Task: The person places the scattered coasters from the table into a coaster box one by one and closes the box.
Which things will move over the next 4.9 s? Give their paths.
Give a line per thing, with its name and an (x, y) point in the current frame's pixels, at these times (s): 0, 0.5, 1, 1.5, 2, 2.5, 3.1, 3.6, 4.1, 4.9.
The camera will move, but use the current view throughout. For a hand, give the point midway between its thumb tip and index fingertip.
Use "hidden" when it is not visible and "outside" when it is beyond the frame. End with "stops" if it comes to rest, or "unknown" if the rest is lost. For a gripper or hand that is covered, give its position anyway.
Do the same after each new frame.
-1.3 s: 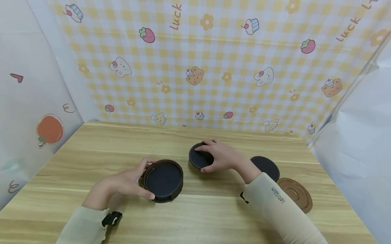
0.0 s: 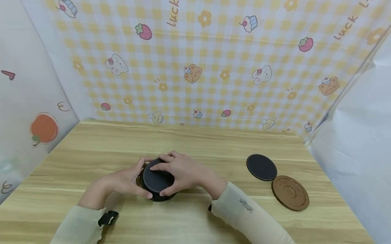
right hand: (152, 183) (150, 183) (151, 183) (165, 178) (195, 163) (222, 157) (243, 161) (253, 168) stops

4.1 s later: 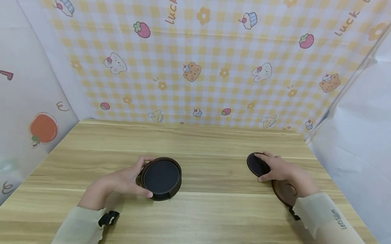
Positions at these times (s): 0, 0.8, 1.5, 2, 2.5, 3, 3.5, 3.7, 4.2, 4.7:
round black coaster: (260, 165) (259, 166) (255, 166) (247, 165) (237, 164) (223, 165) (210, 167) (203, 168) (182, 172) (165, 174)
right hand: (254, 168) (253, 168) (249, 168) (242, 167) (232, 166) (219, 168) (205, 171) (198, 172) (176, 177) (160, 180)

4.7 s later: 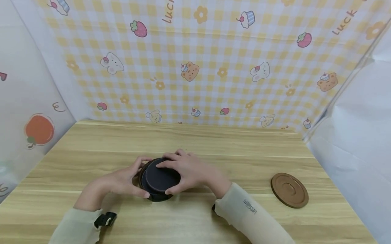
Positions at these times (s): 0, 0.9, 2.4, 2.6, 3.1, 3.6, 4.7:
round brown wooden lid: (290, 190) (290, 190) (290, 190) (290, 190) (293, 194) (290, 192) (279, 188)
right hand: (158, 181) (154, 181) (266, 177) (275, 180) (283, 193) (281, 193) (270, 188)

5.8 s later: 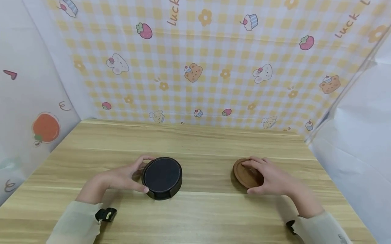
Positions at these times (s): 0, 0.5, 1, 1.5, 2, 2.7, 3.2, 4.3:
round brown wooden lid: (250, 174) (233, 171) (217, 170) (203, 170) (189, 170) (169, 170) (161, 173) (159, 174)
right hand: (243, 179) (226, 175) (211, 176) (197, 176) (182, 176) (163, 177) (155, 181) (153, 181)

